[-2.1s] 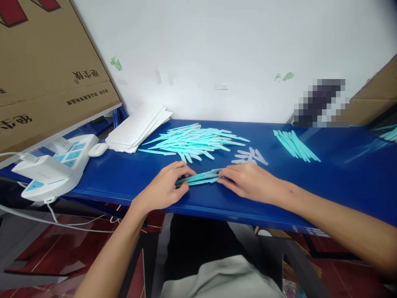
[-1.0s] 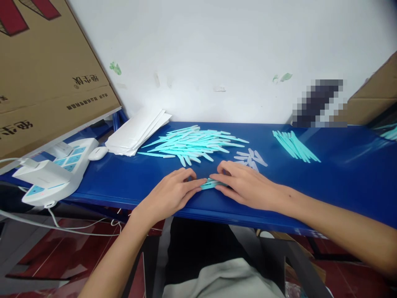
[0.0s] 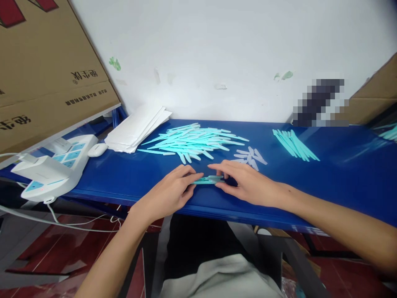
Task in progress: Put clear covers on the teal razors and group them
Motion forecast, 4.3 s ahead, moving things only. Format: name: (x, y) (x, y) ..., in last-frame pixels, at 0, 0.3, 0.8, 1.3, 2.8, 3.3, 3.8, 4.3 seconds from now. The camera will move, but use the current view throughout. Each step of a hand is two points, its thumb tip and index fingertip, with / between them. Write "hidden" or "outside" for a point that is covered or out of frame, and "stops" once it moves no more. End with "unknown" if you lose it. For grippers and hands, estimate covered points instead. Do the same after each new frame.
bunch of teal razors: (202, 180) (200, 181) (201, 178) (212, 176) (220, 180) (220, 180) (210, 174) (205, 165)
left hand: (195, 185)/(206, 176) (197, 184)/(202, 183) (191, 182)/(199, 179) (203, 182)/(212, 166) (218, 182)/(221, 189) (220, 184)/(223, 189) (204, 175)/(196, 192) (200, 171)/(205, 178)
right hand: (217, 185)/(210, 175) (218, 184)/(211, 180) (219, 181)/(208, 176) (227, 159)/(219, 168) (227, 170)/(218, 167) (228, 170)/(226, 176) (253, 136)/(252, 143) (242, 146)/(243, 151)

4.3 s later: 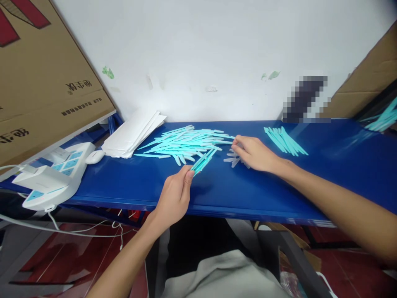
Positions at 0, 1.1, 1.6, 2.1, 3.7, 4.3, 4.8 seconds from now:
bunch of teal razors: (198, 166) (214, 153) (223, 154) (336, 100) (302, 140) hidden hidden
left hand: (193, 172)/(198, 178) (211, 166)/(213, 151) (217, 168)/(194, 144) (180, 167)/(184, 160) (162, 161)/(164, 150) (165, 164)/(166, 164) (172, 166)/(177, 157)
right hand: (233, 145)/(235, 150) (214, 162)/(208, 168) (216, 159)/(214, 169) (312, 106)/(319, 105) unknown

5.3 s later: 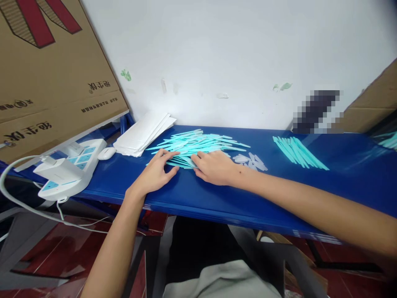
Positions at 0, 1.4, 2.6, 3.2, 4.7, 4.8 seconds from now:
bunch of teal razors: hidden (237, 174) (219, 179) (225, 182) (221, 182) (218, 177)
left hand: (179, 167)/(181, 153) (175, 156)/(176, 152) (209, 185)/(213, 183) (222, 182)/(219, 195) (221, 185)/(211, 196) (218, 181)/(212, 192)
right hand: (194, 169)/(195, 162) (261, 186)/(260, 188) (236, 180)/(234, 178) (241, 175)/(240, 177) (239, 180)/(230, 174) (238, 178)/(231, 167)

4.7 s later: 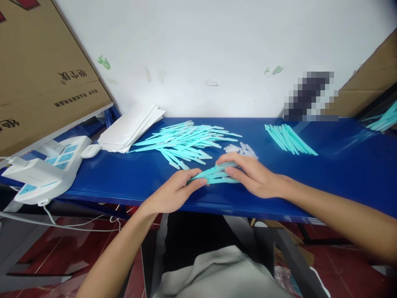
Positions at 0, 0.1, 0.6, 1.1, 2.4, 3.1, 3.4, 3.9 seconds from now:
bunch of teal razors: (210, 175) (207, 169) (206, 164) (207, 163) (209, 166) (218, 173) (222, 172) (222, 170)
left hand: (209, 178)/(201, 189) (207, 173)/(201, 185) (198, 164)/(208, 177) (199, 166)/(198, 184) (200, 167)/(204, 181) (217, 175)/(218, 179) (220, 174)/(216, 183) (228, 174)/(218, 182)
right hand: (227, 171)/(219, 165) (226, 170)/(219, 158) (222, 167)/(221, 169) (220, 163)/(219, 163) (225, 168)/(220, 162) (227, 155)/(233, 163) (229, 156)/(233, 165) (237, 150)/(243, 161)

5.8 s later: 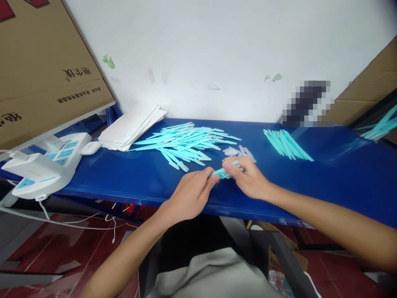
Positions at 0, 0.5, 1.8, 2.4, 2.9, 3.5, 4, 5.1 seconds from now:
bunch of teal razors: (217, 174) (222, 175) (223, 172) (215, 171) (214, 176) (214, 178) (214, 178) (211, 152)
bunch of clear razor covers: hidden hidden (230, 153) (238, 149) hidden hidden hidden hidden
left hand: (219, 176)/(211, 187) (222, 180)/(215, 192) (220, 173)/(212, 194) (211, 172)/(208, 193) (214, 177)/(209, 195) (216, 180)/(215, 195) (215, 179)/(213, 196) (224, 154)/(228, 163)
right hand: (221, 161)/(231, 178) (225, 163)/(229, 168) (236, 144)/(247, 154) (236, 139)/(237, 149) (234, 168)/(241, 182) (227, 172)/(238, 181) (231, 166)/(244, 178) (226, 179)/(223, 175)

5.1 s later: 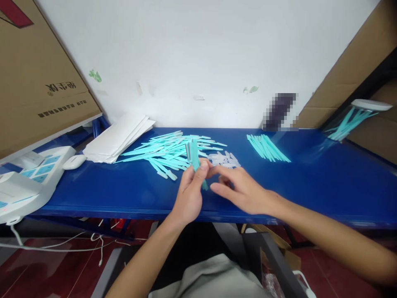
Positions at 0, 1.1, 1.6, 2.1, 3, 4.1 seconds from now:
bunch of teal razors: (195, 161) (281, 145) (278, 147) hidden hidden hidden
bunch of teal razors: hidden hidden hidden hidden (174, 184) (181, 189)
left hand: (206, 162)/(212, 170) (156, 175)/(153, 175) (154, 175)/(160, 165) (160, 174)/(165, 170) (172, 191)/(172, 186) (173, 191)/(178, 190)
right hand: (210, 186)/(209, 182) (280, 144)/(284, 149) (268, 135)/(271, 141) (202, 174)/(207, 178) (201, 174)/(202, 175) (198, 190)/(195, 188)

